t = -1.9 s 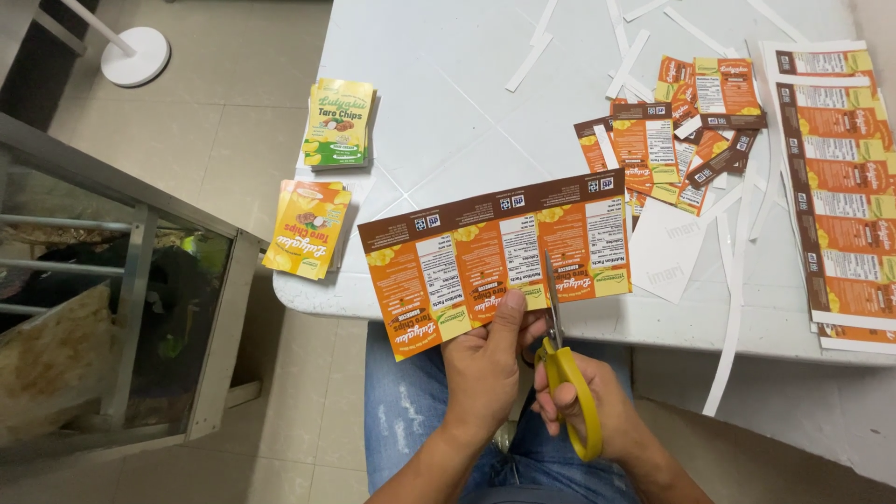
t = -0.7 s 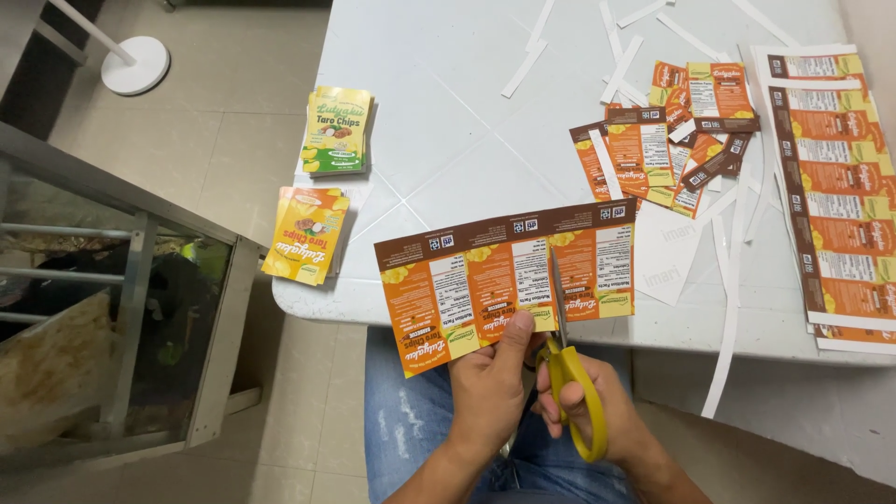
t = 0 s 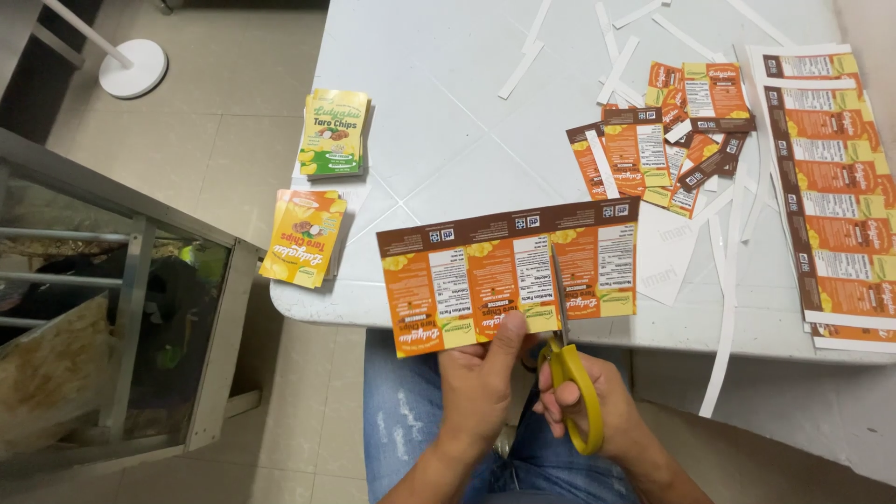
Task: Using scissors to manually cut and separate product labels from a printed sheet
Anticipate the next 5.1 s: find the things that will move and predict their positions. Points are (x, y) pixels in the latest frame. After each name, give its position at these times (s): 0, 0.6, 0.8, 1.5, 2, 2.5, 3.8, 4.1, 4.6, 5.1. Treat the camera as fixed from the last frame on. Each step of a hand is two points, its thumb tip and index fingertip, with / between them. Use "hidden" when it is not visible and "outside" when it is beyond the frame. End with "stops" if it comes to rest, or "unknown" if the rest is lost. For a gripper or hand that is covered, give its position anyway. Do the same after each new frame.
yellow-handled scissors: (566, 347) (583, 347) (583, 346) (584, 342) (611, 313) (615, 321) (548, 365) stops
orange label strip: (510, 276) (526, 292) (528, 296) (526, 297) (522, 301) (502, 263) (522, 252) stops
left hand: (516, 317)/(520, 319) (508, 333)/(528, 331) (508, 336)/(526, 335) (512, 335)/(529, 336) (530, 334)/(540, 335) (481, 304)/(489, 297) (498, 299)/(509, 293) stops
right hand: (566, 390)/(541, 386) (587, 385)/(546, 382) (583, 384)/(546, 379) (583, 379)/(551, 380) (569, 344)/(559, 353) (665, 354)/(572, 364) (553, 410)/(524, 395) (553, 409)/(522, 395) (548, 406)/(529, 398) (541, 408)/(533, 402)

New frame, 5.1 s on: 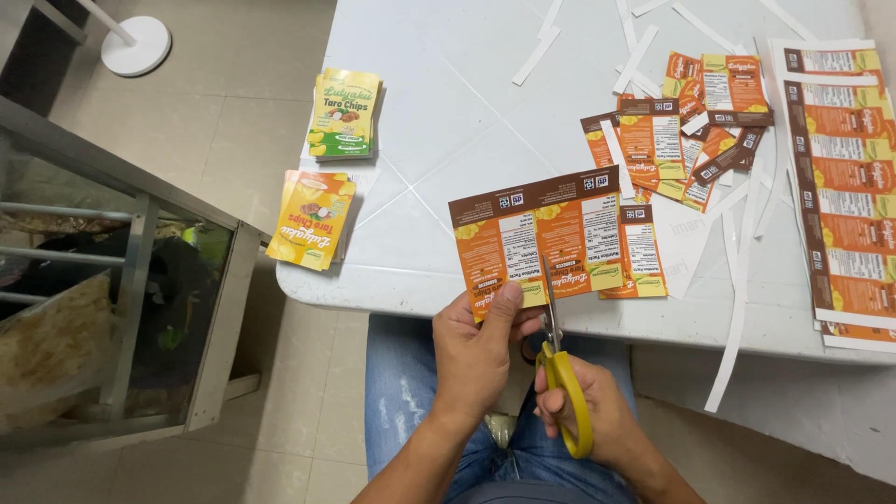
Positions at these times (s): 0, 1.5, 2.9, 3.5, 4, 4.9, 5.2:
yellow-handled scissors: (557, 350) (573, 350) (574, 335) (676, 388) (696, 410) (818, 464) (866, 433)
orange label strip: (538, 241) (555, 285) (516, 285) (667, 170) stops
orange label strip with white margins: (848, 202) (848, 202) (848, 202) (848, 202) (848, 202) (879, 197) (837, 237)
left hand: (514, 287)/(526, 278) (537, 323)/(551, 332) (531, 313)/(539, 310) (634, 308)/(589, 197) (726, 242)/(736, 208) (820, 264)/(817, 258) (791, 297)/(774, 277)
right hand: (549, 396)/(539, 391) (575, 388)/(543, 384) (586, 356)/(553, 377) (699, 430)/(638, 424) (720, 457)/(659, 448) outside/(761, 486) (862, 464)/(789, 425)

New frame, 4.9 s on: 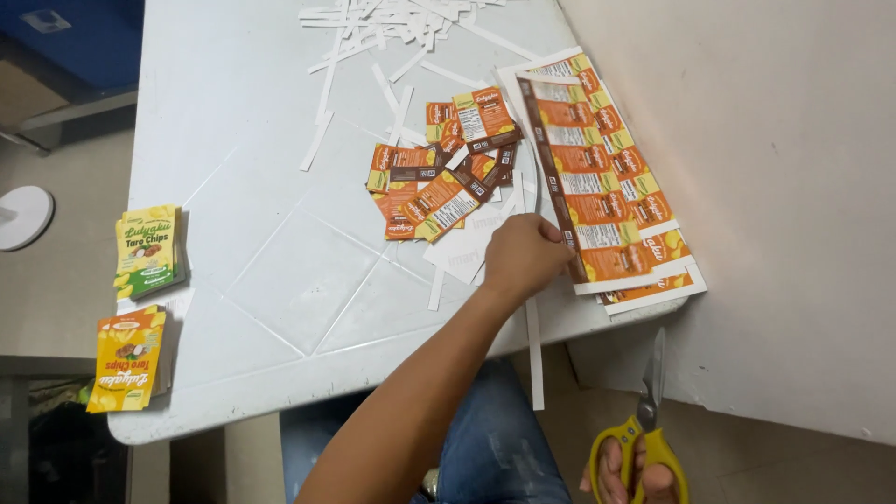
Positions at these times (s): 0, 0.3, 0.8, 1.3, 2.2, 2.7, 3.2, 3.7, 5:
yellow-handled scissors: (644, 427) (655, 388) (524, 321) (443, 362) (371, 399) (442, 404) (385, 407) (389, 405) (394, 395)
orange label strip with white margins: (599, 179) (565, 227) (402, 330) (288, 319) (245, 331) (270, 337) (205, 379) (207, 378) (224, 396)
left hand: (560, 255)/(557, 250) (522, 299)/(512, 284) (358, 384)/(384, 365) (250, 368)/(265, 341) (261, 365)/(259, 337) (278, 392)/(282, 366) (254, 388)/(264, 374) (257, 387)/(268, 371) (273, 404)/(283, 379)
right hand: (659, 469)/(609, 465) (650, 420)/(608, 400) (479, 383)/(494, 360) (439, 414)/(433, 390) (365, 451)/(370, 427) (445, 446)/(426, 419) (381, 456)/(383, 441) (382, 453)/(386, 442) (384, 440)/(388, 433)

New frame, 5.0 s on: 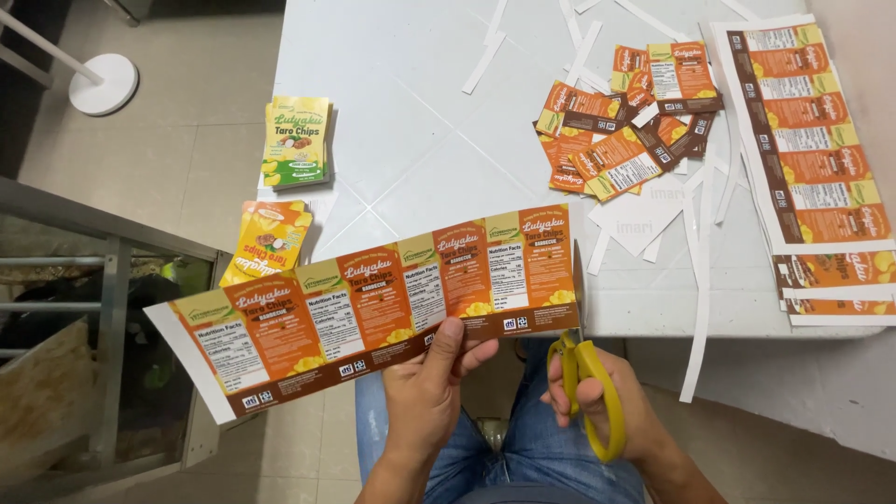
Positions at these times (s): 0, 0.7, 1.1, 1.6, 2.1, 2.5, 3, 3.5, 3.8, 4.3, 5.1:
yellow-handled scissors: (582, 347) (583, 347) (595, 350) (598, 348) (598, 344) (632, 315) (637, 302) (548, 366) (551, 358) stops
orange label strip with white margins: (385, 304) (389, 304) (397, 316) (402, 314) (400, 314) (407, 292) (426, 279) (406, 269) (416, 277) stops
left hand: (453, 325)/(454, 302) (456, 325)/(456, 302) (464, 336)/(463, 313) (468, 340)/(470, 316) (467, 338)/(470, 315) (471, 324)/(473, 307) (450, 294)/(448, 275) (450, 278)/(450, 261) (460, 288)/(476, 283) (464, 290)/(477, 290) (460, 293)/(465, 278)
right hand: (594, 391)/(549, 382) (583, 391)/(555, 384) (598, 385)/(557, 378) (599, 380)/(560, 376) (584, 375)/(563, 372) (663, 342)/(581, 360) (614, 338)/(586, 339) (559, 416)/(520, 394) (559, 402)/(522, 389) (560, 401)/(522, 388) (551, 399)/(528, 392)

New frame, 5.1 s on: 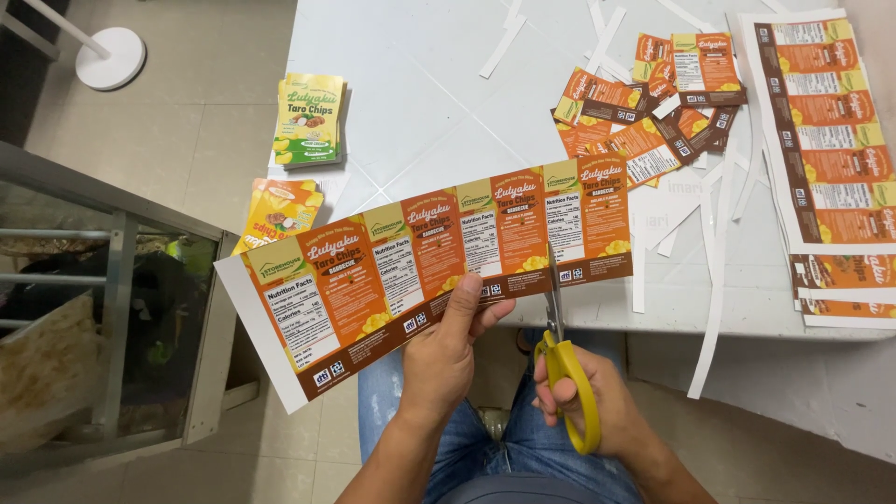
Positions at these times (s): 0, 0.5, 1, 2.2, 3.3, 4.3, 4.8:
yellow-handled scissors: (561, 346) (562, 343) (569, 341) (579, 335) (588, 329) (548, 349) (548, 347)
orange label strip with white margins: (431, 262) (431, 260) (449, 282) (456, 288) (439, 235) (471, 246) (472, 244)
left hand: (475, 277)/(479, 264) (477, 277)/(487, 272) (488, 295)/(499, 291) (500, 307)/(514, 303) (446, 269)/(458, 261) (477, 278)/(499, 279) (480, 276)/(500, 282)
right hand: (562, 388)/(536, 381) (557, 386)/(538, 382) (575, 386)/(540, 377) (580, 376)/(546, 366) (608, 371)/(548, 349) (560, 401)/(520, 382) (549, 394)/(527, 384)

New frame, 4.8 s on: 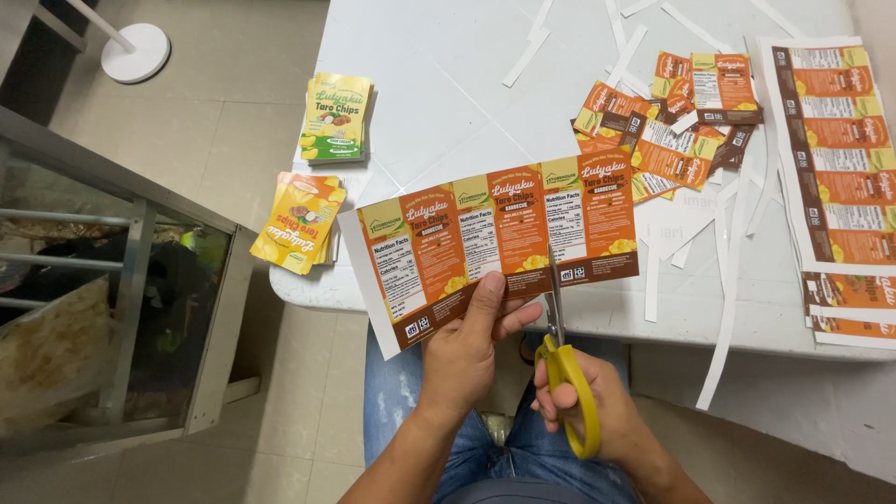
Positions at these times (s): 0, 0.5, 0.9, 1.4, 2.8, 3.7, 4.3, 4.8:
yellow-handled scissors: (561, 349) (569, 348) (573, 345) (571, 343) (626, 282) (560, 353) stops
orange label strip with white margins: (493, 242) (506, 260) (515, 270) (512, 271) (519, 281) (531, 234) stops
left hand: (500, 274)/(518, 281) (507, 290)/(531, 293) (514, 301)/(535, 305) (515, 301)/(533, 298) (508, 317)/(510, 303) (498, 281)/(506, 263) stops
right hand: (562, 394)/(538, 385) (579, 395)/(535, 381) (582, 387)/(540, 377) (569, 387)/(543, 381) (570, 319)/(575, 322) (574, 404)/(532, 385) (566, 397)/(530, 384) (556, 393)/(535, 389)

